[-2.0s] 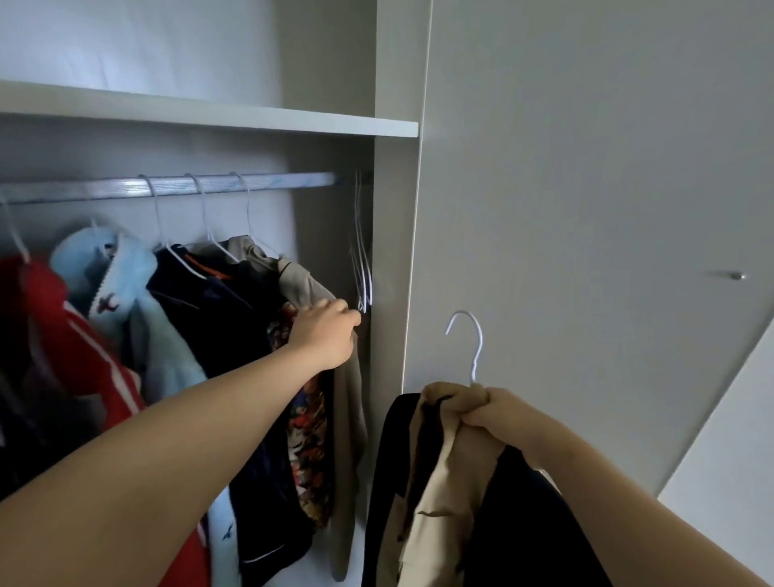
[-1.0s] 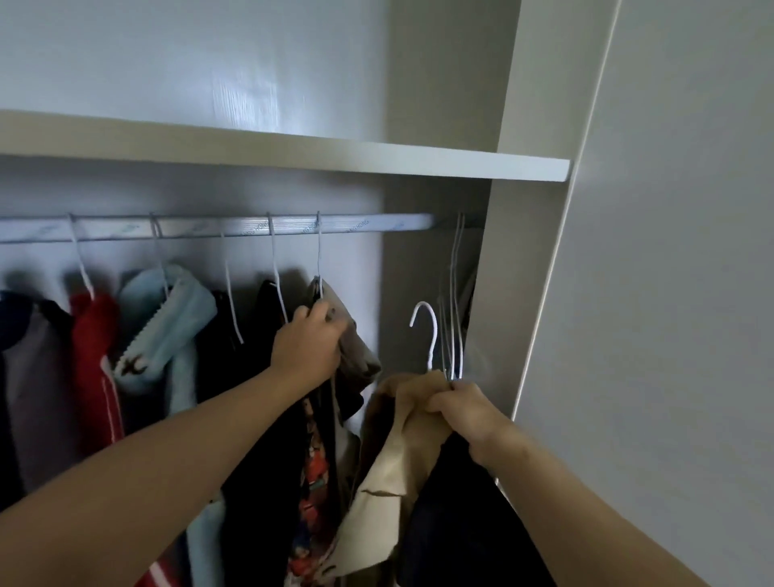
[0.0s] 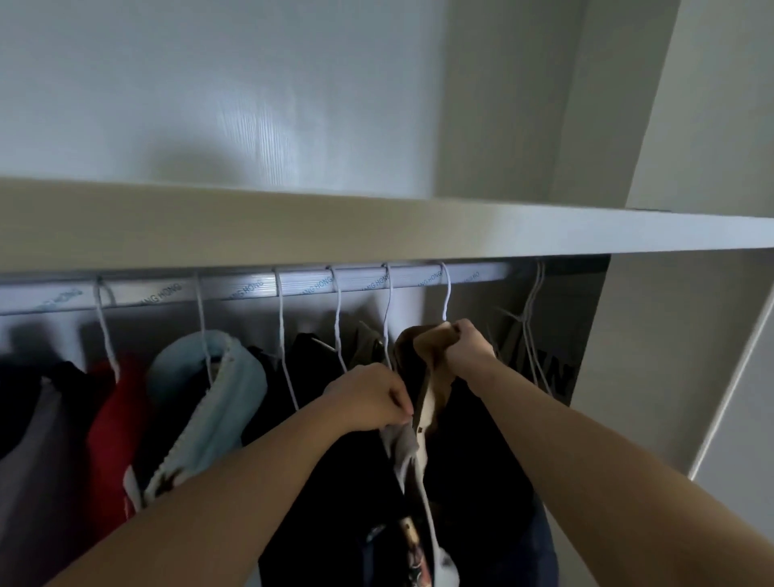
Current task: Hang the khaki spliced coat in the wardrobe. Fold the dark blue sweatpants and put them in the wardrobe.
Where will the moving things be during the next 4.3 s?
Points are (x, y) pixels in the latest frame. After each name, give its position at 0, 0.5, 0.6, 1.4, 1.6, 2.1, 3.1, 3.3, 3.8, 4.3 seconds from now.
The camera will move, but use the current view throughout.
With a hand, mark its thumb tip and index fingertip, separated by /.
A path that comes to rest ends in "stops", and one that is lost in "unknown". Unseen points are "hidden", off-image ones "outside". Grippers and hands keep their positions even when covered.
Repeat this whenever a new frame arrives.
khaki and black spliced coat on a hanger: (472, 460) (473, 489) (480, 504) outside outside hidden hidden hidden hidden hidden
beige jacket with colorful patterned lining: (399, 472) (424, 531) (434, 553) outside hidden hidden hidden hidden hidden hidden
left hand: (408, 415)/(414, 420) (417, 393)/(416, 382) (438, 401)/(437, 384) unknown
right hand: (451, 348)/(445, 326) (460, 382)/(461, 369) (473, 395)/(475, 382) unknown

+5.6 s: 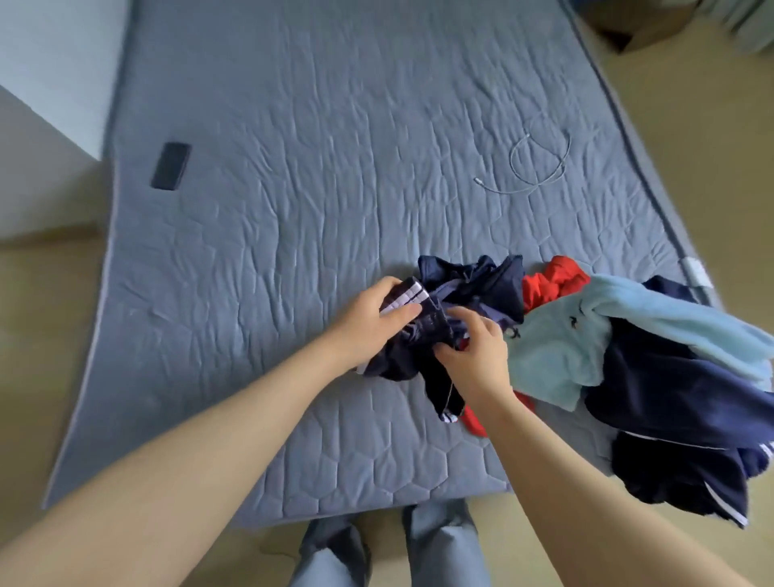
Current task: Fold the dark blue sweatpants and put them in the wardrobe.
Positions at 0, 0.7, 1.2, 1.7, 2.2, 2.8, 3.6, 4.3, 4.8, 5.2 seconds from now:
dark blue sweatpants with white side stripes: (441, 321) (164, 150) outside hidden outside outside outside outside outside outside

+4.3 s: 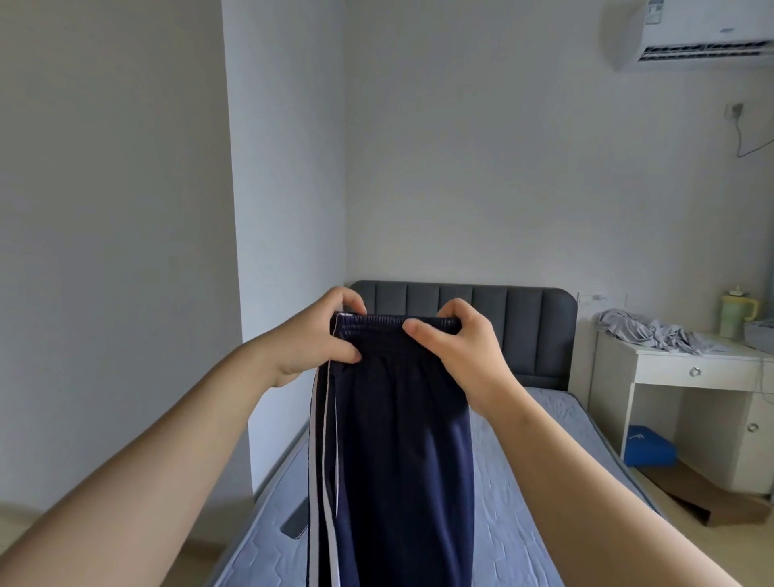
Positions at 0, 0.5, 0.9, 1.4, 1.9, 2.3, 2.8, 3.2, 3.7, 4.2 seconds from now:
dark blue sweatpants with white side stripes: (397, 454) (394, 475) (396, 461) (400, 351) (383, 466) outside outside outside outside outside
left hand: (357, 356)/(369, 315) (356, 360)/(353, 348) (365, 357)/(350, 356) (368, 210)/(360, 207) (350, 378)/(348, 370) (331, 577)/(329, 571) outside (391, 540)/(380, 520) outside outside
right hand: (406, 315)/(441, 331) (412, 371)/(411, 364) (415, 362)/(415, 359) (427, 219)/(431, 216) (409, 387)/(410, 385) outside outside (422, 552)/(442, 531) outside outside

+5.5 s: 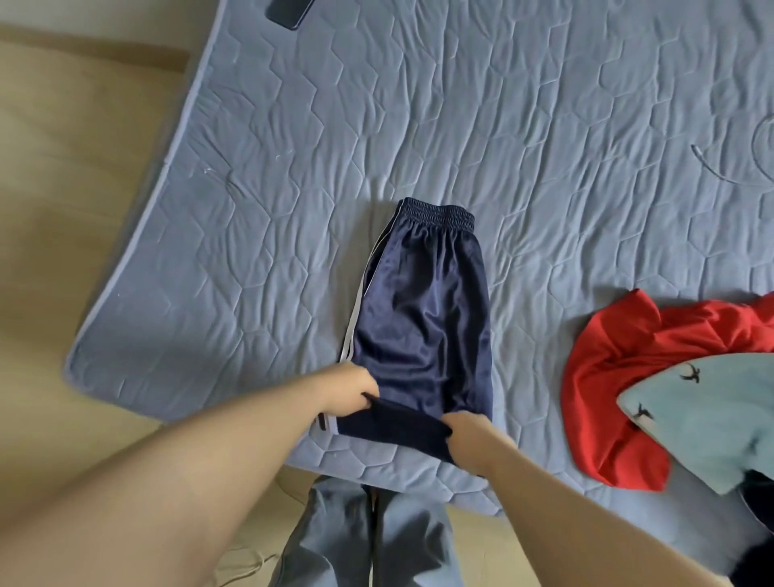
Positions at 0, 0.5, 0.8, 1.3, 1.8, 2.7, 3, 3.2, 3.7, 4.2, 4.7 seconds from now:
dark blue sweatpants with white side stripes: (421, 333) (431, 273) (435, 267) (428, 270) (429, 271) (327, 385) (170, 401) outside outside hidden hidden
left hand: (367, 399)/(371, 404) (398, 179)/(419, 184) (422, 213)/(439, 174) (399, 283)/(395, 244) (394, 279)/(354, 247) (279, 356)/(289, 370) (21, 419)/(97, 420) outside unknown
right hand: (452, 432)/(438, 432) (505, 224)/(498, 195) (484, 233)/(500, 195) (458, 285)/(490, 268) (447, 302)/(485, 278) (373, 366)/(388, 361) (233, 340)/(252, 328) outside/(15, 354) outside unknown

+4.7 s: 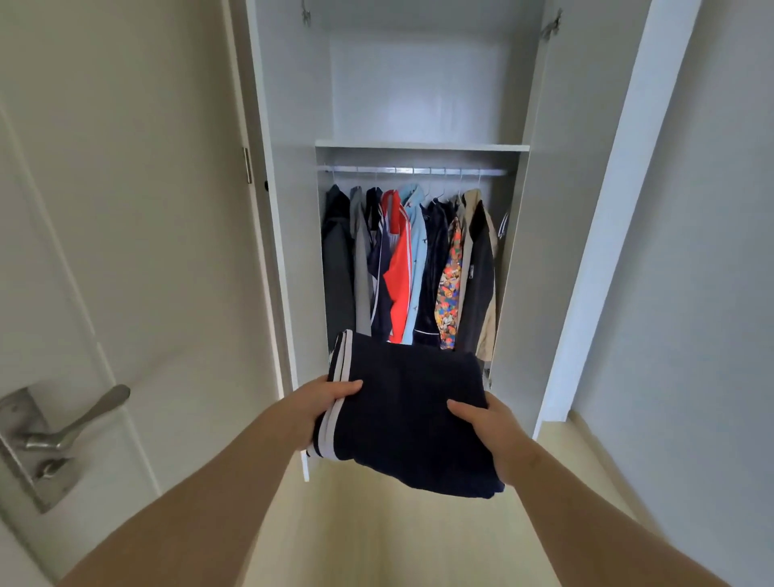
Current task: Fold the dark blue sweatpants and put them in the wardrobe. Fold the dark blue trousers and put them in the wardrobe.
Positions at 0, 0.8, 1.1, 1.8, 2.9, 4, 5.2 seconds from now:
dark blue sweatpants with white side stripes: (409, 411) (368, 206) (372, 154) (387, 103) (365, 134) (353, 131) hidden
left hand: (366, 386)/(358, 386) (343, 180)/(340, 193) (348, 130)/(344, 142) (366, 82)/(364, 86) (355, 121)/(352, 121) (342, 128)/(345, 128) (508, 252)/(509, 250)
right hand: (445, 399)/(451, 388) (394, 189)/(394, 188) (394, 136)/(397, 139) (406, 92)/(409, 90) (382, 124)/(385, 124) (373, 118)/(371, 120) (514, 266)/(513, 261)

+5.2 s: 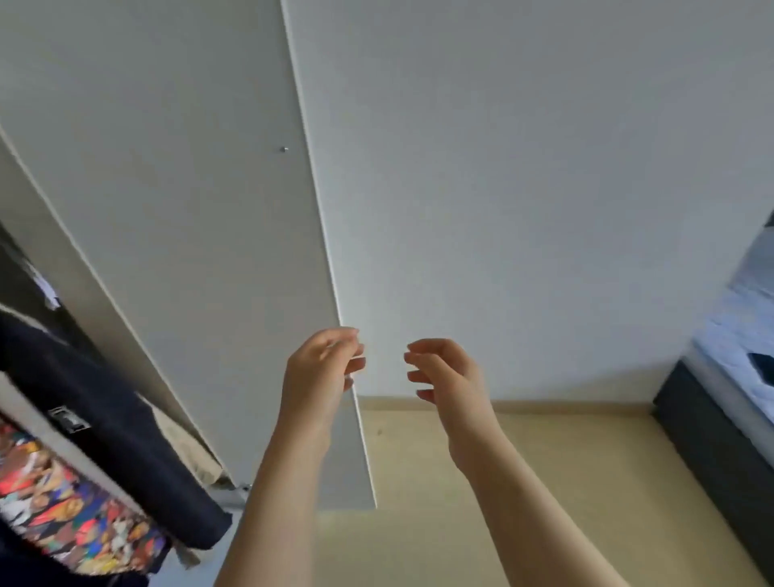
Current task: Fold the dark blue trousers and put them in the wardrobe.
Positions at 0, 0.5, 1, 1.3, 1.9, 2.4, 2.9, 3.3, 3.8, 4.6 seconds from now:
left hand: (351, 337)/(359, 334) outside outside unknown
right hand: (408, 355)/(404, 348) outside unknown

